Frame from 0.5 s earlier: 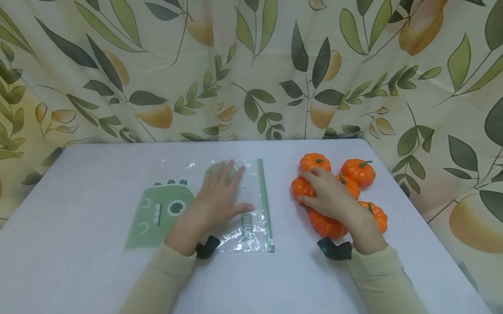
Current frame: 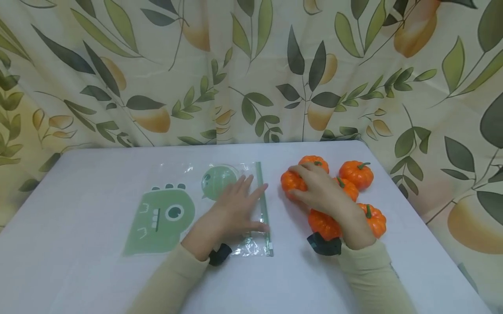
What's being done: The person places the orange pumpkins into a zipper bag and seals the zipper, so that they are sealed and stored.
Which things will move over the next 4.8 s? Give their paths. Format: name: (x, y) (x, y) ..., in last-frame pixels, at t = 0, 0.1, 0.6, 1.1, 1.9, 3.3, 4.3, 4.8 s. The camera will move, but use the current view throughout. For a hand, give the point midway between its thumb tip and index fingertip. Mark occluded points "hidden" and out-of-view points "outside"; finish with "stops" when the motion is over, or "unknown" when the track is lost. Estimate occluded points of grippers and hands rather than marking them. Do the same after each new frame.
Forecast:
clear zipper bag with green dinosaur print: (204, 208) (204, 208) (205, 208) (204, 209) (209, 205) (215, 201) (216, 202) (211, 199)
small orange pumpkin: (295, 183) (294, 184) (292, 186) (293, 186) (287, 185) (274, 184) (257, 179) (253, 178)
right hand: (299, 181) (298, 182) (295, 185) (297, 186) (291, 184) (288, 188) (282, 190) (304, 191)

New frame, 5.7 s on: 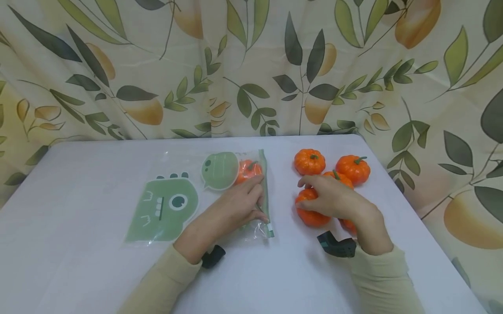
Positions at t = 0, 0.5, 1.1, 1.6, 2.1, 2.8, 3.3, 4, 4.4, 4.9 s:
small orange pumpkin: (314, 208) (299, 197) (291, 186) (286, 184) (285, 184) (282, 184) (282, 182) (275, 181) (267, 178) (253, 174)
left hand: (271, 215) (273, 214) (272, 216) (276, 228) (275, 237) (275, 228) (277, 227) stops
right hand: (307, 198) (297, 186) (297, 181) (292, 180) (290, 181) (289, 181) (289, 180) (287, 181) (286, 183) (278, 185)

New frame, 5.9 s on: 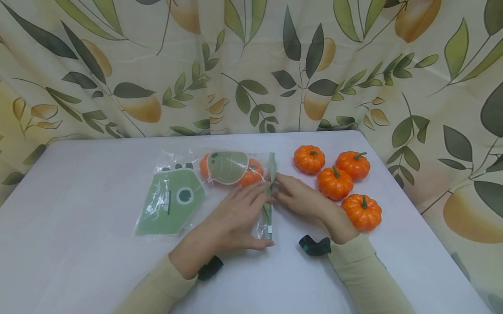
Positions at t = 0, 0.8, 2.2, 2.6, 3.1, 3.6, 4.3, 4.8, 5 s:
small orange pumpkin: (335, 182) (335, 182) (327, 183) (315, 188) (310, 188) (304, 188) (300, 189) (294, 185) (292, 182)
right hand: (277, 184) (299, 172) (323, 180) (312, 177) (312, 184) (308, 183) (308, 185) (300, 183) (297, 180)

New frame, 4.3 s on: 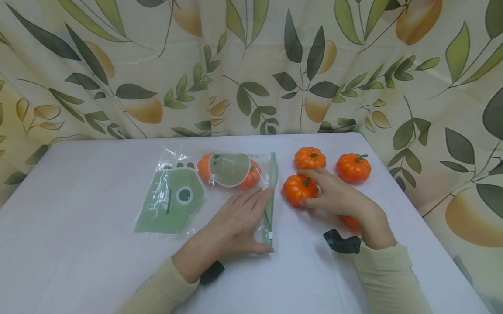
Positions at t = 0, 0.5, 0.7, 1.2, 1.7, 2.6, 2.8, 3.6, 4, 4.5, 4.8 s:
small orange pumpkin: (300, 190) (295, 187) (293, 184) (284, 183) (275, 180) (265, 180) (263, 180) (262, 181) (256, 177) (248, 176) (246, 176)
right hand: (308, 187) (301, 185) (297, 181) (296, 182) (290, 181) (284, 182) (283, 182) (284, 187) (280, 183) stops

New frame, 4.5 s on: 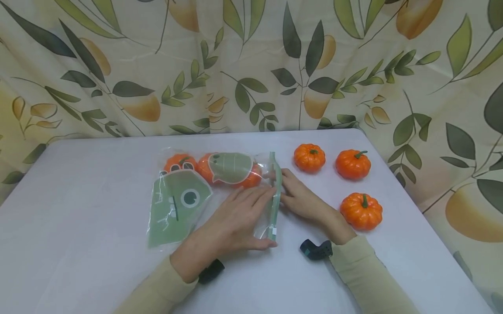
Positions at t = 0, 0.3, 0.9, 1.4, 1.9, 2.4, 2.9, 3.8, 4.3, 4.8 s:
small orange pumpkin: (309, 158) (309, 158) (309, 158) (309, 158) (305, 161) (302, 172) (294, 183) (279, 197) stops
left hand: (284, 215) (285, 216) (276, 218) (268, 220) (268, 217) (271, 218) (270, 216) (272, 214) stops
right hand: (278, 183) (278, 181) (300, 165) (317, 150) (311, 157) (307, 168) (298, 180) (294, 190) stops

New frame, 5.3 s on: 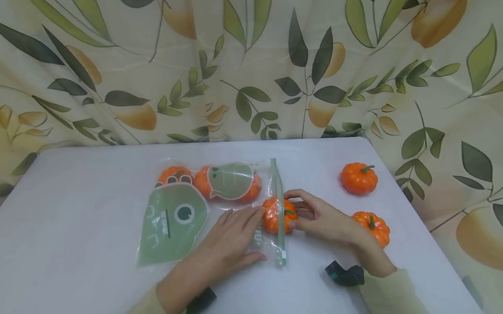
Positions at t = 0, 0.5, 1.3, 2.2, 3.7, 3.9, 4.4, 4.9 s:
small orange pumpkin: (279, 215) (279, 216) (279, 216) (274, 218) (252, 223) stops
right hand: (294, 210) (292, 210) (293, 210) (292, 215) (285, 218) (299, 211) (335, 202) (349, 216)

